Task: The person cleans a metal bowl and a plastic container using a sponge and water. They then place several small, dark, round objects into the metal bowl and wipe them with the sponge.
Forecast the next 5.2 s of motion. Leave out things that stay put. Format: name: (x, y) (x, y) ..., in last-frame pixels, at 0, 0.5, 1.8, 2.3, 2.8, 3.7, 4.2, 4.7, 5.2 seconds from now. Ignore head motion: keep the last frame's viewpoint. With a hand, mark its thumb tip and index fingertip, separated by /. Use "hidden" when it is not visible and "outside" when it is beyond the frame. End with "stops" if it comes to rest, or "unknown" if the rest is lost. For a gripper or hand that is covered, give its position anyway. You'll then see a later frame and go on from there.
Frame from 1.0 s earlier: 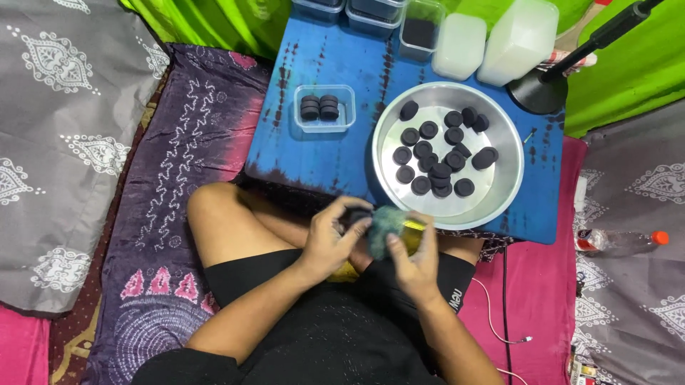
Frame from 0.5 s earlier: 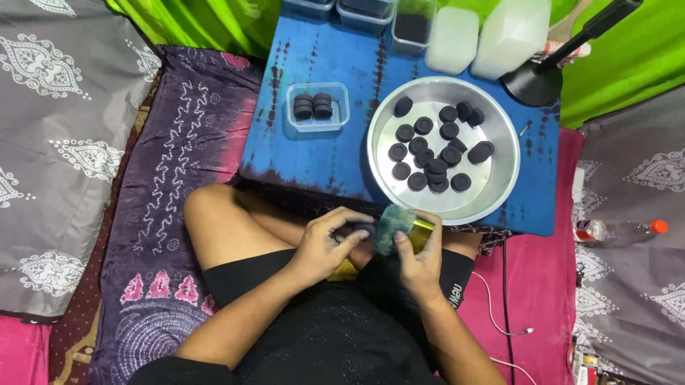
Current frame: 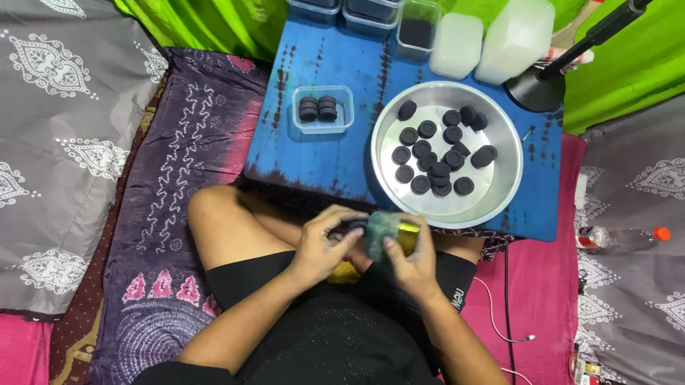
green-bristled brush with gold base: (391, 235) (348, 189) (334, 162) (342, 169) (367, 215) (385, 192) (371, 224) (383, 222) (395, 236)
small black round disc: (353, 226) (310, 175) (297, 168) (305, 185) (323, 206) (336, 217) (329, 218) (342, 227) (350, 243)
left hand: (364, 231)/(368, 216) (323, 177)/(321, 163) (308, 170)/(306, 150) (317, 183)/(314, 165) (342, 216)/(342, 195) (347, 222)/(354, 203) (352, 227)/(351, 190) (355, 235)/(356, 212) (361, 246)/(364, 229)
right hand: (382, 235)/(395, 214) (343, 190)/(355, 169) (324, 159)/(330, 143) (334, 167)/(341, 147) (367, 213)/(381, 192) (378, 205)/(390, 187) (367, 227)/(376, 205) (374, 227)/(385, 207) (388, 240)/(400, 220)

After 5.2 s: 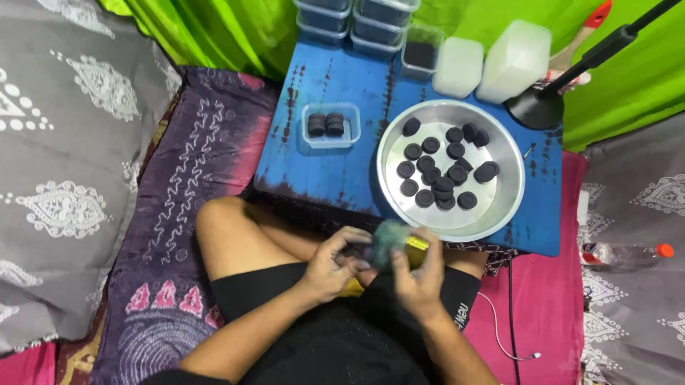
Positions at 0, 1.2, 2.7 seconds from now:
green-bristled brush with gold base: (400, 246) (412, 223) (548, 217)
left hand: (368, 255)/(370, 239) (371, 253)/(374, 236) (317, 141)/(322, 119)
right hand: (393, 250)/(405, 231) (407, 234)/(421, 217) (547, 212)/(562, 211)

